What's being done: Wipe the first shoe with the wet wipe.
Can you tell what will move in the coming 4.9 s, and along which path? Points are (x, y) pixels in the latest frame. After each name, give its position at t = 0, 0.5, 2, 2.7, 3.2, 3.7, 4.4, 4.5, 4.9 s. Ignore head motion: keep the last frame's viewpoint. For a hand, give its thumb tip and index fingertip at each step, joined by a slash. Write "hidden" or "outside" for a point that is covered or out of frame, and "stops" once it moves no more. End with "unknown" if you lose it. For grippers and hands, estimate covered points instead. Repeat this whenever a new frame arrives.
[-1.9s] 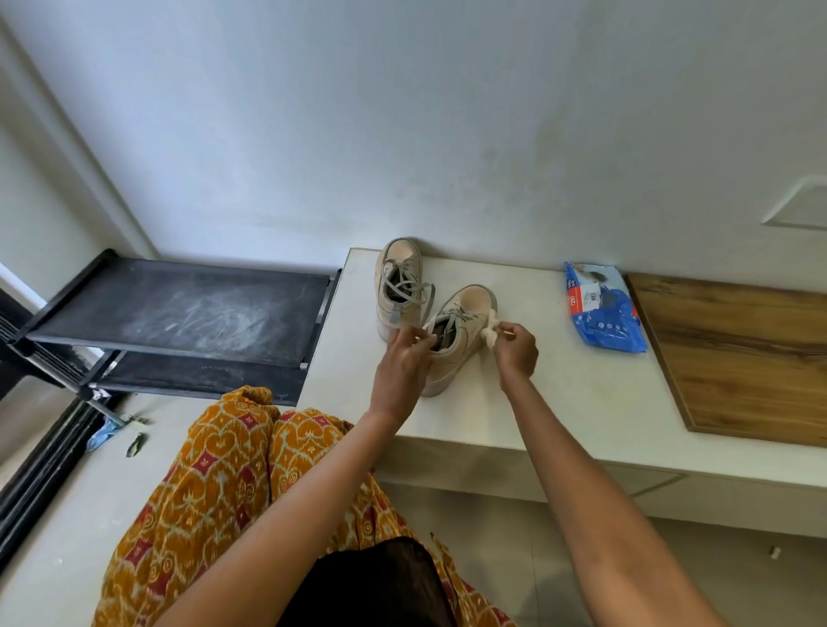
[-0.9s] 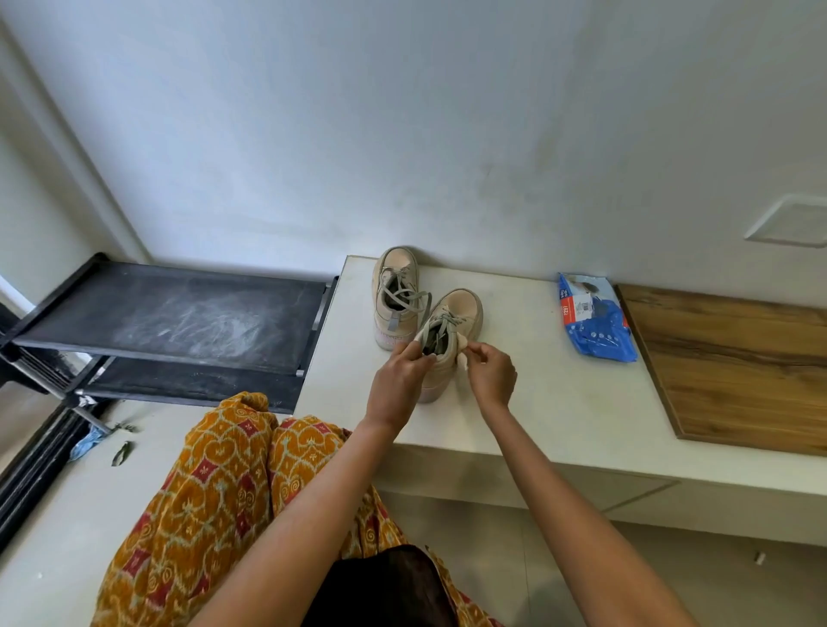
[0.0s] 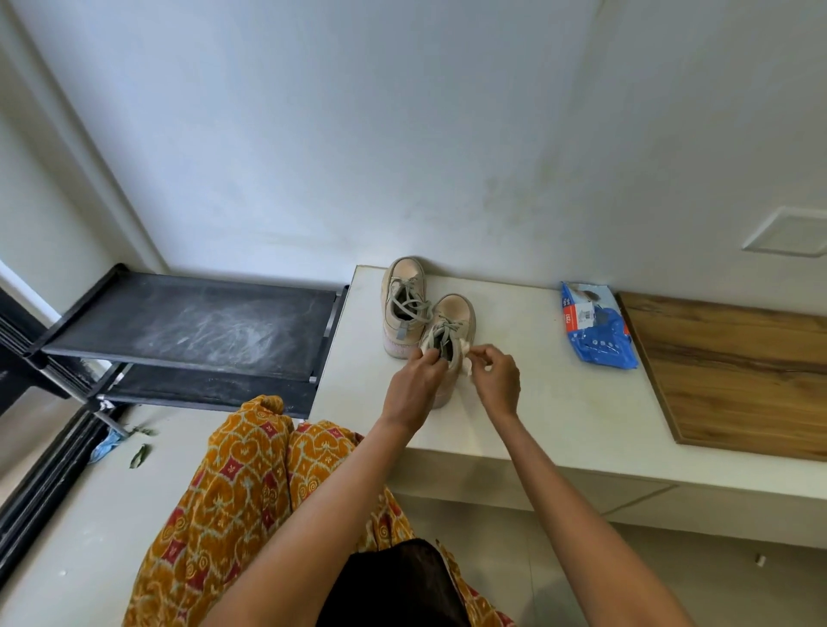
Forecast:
beige lace-up sneaker: (448, 340) (450, 338) (471, 339) stops
crumpled white wet wipe: (465, 353) (460, 356) (479, 362) (483, 352) (480, 361) (478, 352) (485, 379) (479, 389) (488, 390)
left hand: (432, 388)/(437, 379) (440, 375)/(441, 379) (460, 381)/(463, 373) (459, 376)/(458, 375) (455, 390)/(463, 363) (455, 366)/(454, 361) (472, 379)/(479, 365) (470, 380)/(477, 368) (463, 387)/(476, 383)
right hand: (470, 356)/(467, 353) (468, 357)/(463, 348) (482, 376)/(483, 363) (493, 357)/(489, 351) (489, 366)/(483, 356) (487, 353)/(485, 348) (483, 382)/(491, 376) (481, 389)/(487, 383) (495, 385)/(498, 384)

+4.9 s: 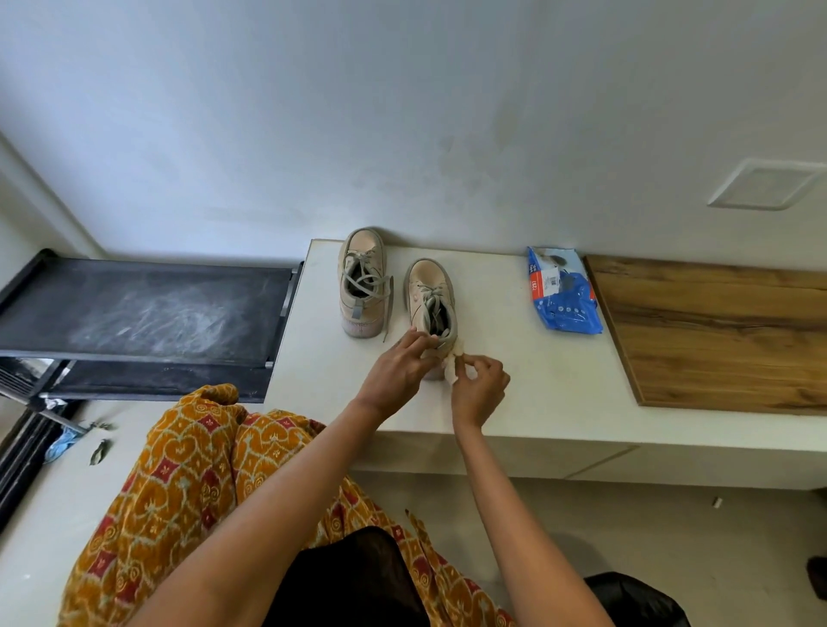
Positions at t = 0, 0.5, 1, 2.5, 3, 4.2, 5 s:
beige lace-up sneaker: (430, 312) (433, 312) (429, 311) (429, 308) (431, 307) (429, 301) (447, 298)
crumpled white wet wipe: (451, 366) (451, 372) (444, 359) (426, 349) (423, 314) (435, 325) (465, 317)
left hand: (423, 366)/(436, 361) (420, 359)/(433, 361) (420, 359)/(436, 361) (422, 352)/(421, 350) (419, 319)/(417, 318) (430, 329)/(430, 326) (455, 326)/(460, 320)
right hand: (458, 360)/(462, 359) (459, 365)/(464, 360) (447, 357)/(453, 356) (438, 345)/(440, 329) (437, 355)/(442, 332) (449, 338)/(452, 325) (480, 336)/(483, 319)

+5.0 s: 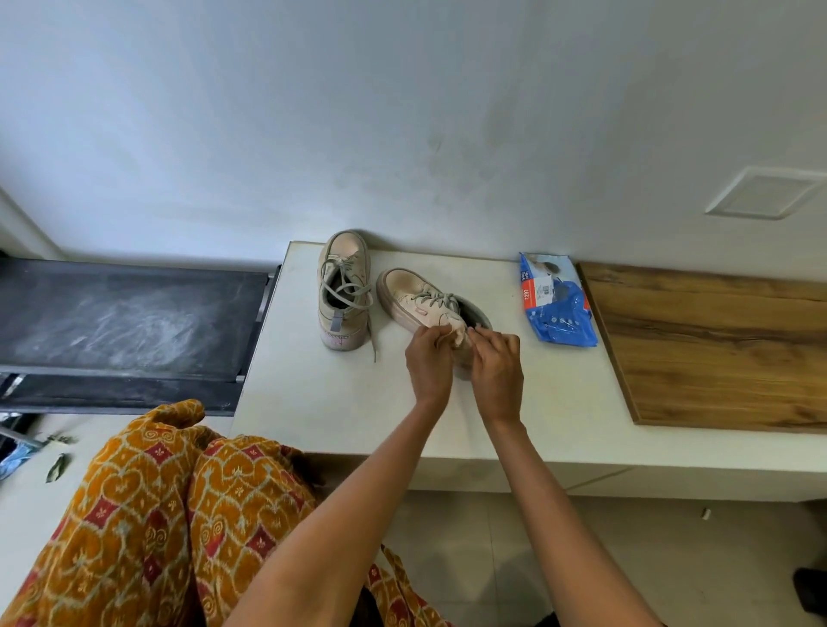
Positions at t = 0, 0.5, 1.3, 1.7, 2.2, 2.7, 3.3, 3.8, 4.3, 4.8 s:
crumpled white wet wipe: (454, 330) (453, 327) (426, 307) (449, 325) (429, 299) (454, 318) (415, 310) (459, 316) (438, 310) (412, 305)
left hand: (443, 339)/(448, 333) (444, 340)/(449, 336) (421, 317)/(425, 311) (444, 331)/(445, 328) (422, 311)/(426, 308) (442, 323)/(448, 321) (411, 315)/(413, 314) (457, 316)/(458, 312) (438, 331)/(445, 323) (421, 338)/(411, 313)
right hand: (470, 351)/(473, 332) (466, 347)/(470, 330) (468, 336)/(467, 329) (468, 336)/(468, 328) (475, 338)/(466, 326) (473, 335)/(472, 325) (475, 335)/(479, 315) (472, 332)/(478, 315) (480, 337)/(478, 314) (479, 344)/(480, 316)

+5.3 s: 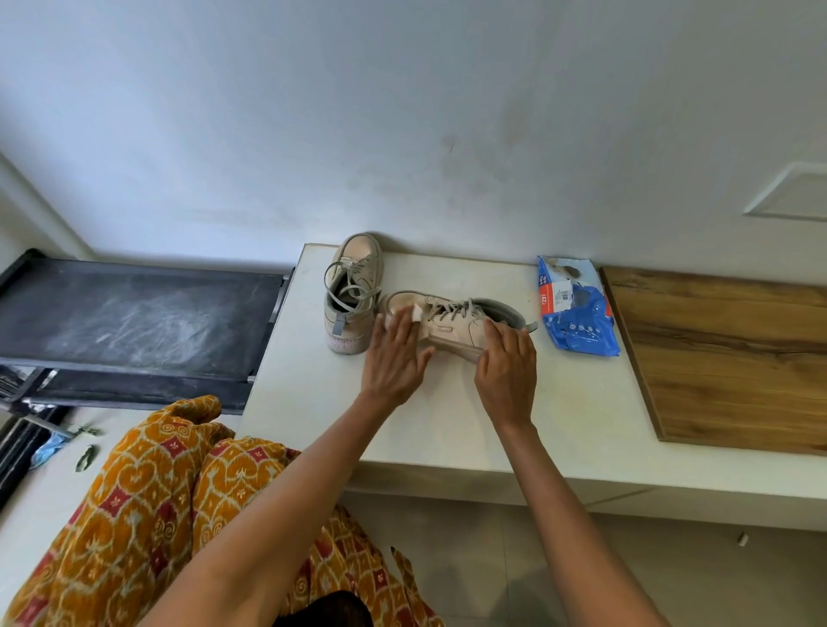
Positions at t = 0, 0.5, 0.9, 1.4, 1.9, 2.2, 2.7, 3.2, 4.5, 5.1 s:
beige lace-up sneaker: (452, 326) (456, 325) (454, 327) (462, 326) (457, 323) (461, 316) (444, 351) (442, 353) (429, 362) (426, 362)
crumpled white wet wipe: (416, 313) (410, 300) (418, 318) (457, 354) (497, 333) (503, 303) (468, 308) (460, 321) (460, 301) (457, 355)
left hand: (435, 348)/(418, 310) (432, 321)/(410, 295) (413, 323)/(421, 315) (437, 317)/(438, 316) (436, 329)/(437, 318) (456, 352)/(446, 347) (440, 348)/(452, 317) (439, 354)/(444, 309) (430, 353)/(436, 316) (431, 370)/(432, 310)
right hand: (492, 347)/(492, 322) (491, 347)/(491, 322) (497, 344)/(492, 319) (461, 354)/(467, 340) (505, 340)/(509, 339) (510, 299)/(509, 301) (468, 306)/(462, 303) (469, 318)/(466, 322) (470, 301)/(468, 300) (455, 355)/(454, 365)

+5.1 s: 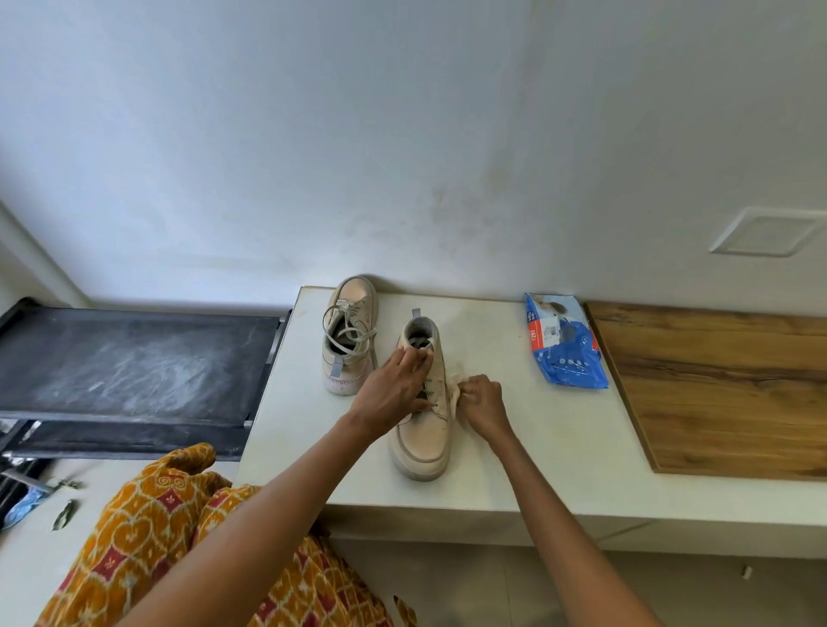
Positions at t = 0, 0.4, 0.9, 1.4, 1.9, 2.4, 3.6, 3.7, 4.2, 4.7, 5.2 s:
beige lace-up sneaker: (424, 401) (420, 402) (419, 403) (419, 403) (417, 398) (415, 399) (418, 398) (417, 398) (415, 398) (423, 399) (458, 398)
crumpled white wet wipe: (454, 392) (440, 360) (459, 360) (438, 404) (430, 427) (429, 423) (441, 418) (456, 423) (451, 422) (452, 458) (509, 430)
left hand: (429, 409)/(428, 350) (429, 401)/(430, 345) (432, 402)/(431, 344) (429, 402)/(429, 348) (424, 386)/(428, 347) (416, 380)/(430, 345) (416, 401)/(427, 349) (410, 399)/(430, 350) (413, 353)/(413, 355) (416, 360)/(417, 355) (434, 353)/(434, 353)
right hand: (451, 393)/(451, 402) (452, 369)/(448, 363) (463, 375)/(462, 369) (447, 412)/(444, 413) (449, 437)/(444, 433) (442, 453)/(434, 445) (464, 430)/(456, 424) (476, 429)/(467, 422) (458, 419)/(455, 406) (462, 453)/(456, 438) (519, 436)/(516, 430)

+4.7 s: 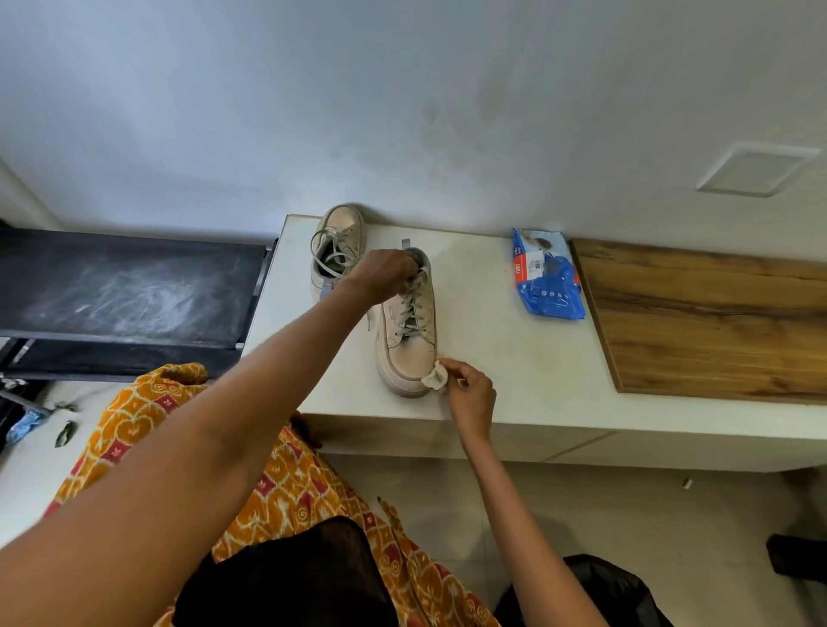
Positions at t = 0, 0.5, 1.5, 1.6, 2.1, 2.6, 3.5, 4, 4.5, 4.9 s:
beige lace-up sneaker: (410, 323) (443, 322) (443, 324) (440, 327) (436, 330) (426, 325) (422, 317) (417, 314) (410, 319) (412, 320)
crumpled white wet wipe: (435, 376) (490, 353) (501, 338) (503, 331) (473, 348) (425, 356) (455, 327) (429, 341) (432, 340) (438, 349)
left hand: (404, 286)/(405, 282) (421, 279)/(422, 280) (418, 295)/(423, 291) (415, 302)/(425, 299) (391, 325)/(409, 312) (384, 354)/(399, 336) (389, 344)/(393, 341) (394, 349)/(401, 342) (392, 345)/(392, 341) (401, 348)/(403, 342)
right hand: (445, 372)/(440, 359) (499, 358)/(497, 353) (507, 348)/(512, 339) (508, 341)/(512, 336) (486, 338)/(487, 334) (437, 339)/(435, 338) (469, 320)/(467, 320) (423, 361)/(424, 350) (435, 343)/(435, 335) (440, 355)/(440, 348)

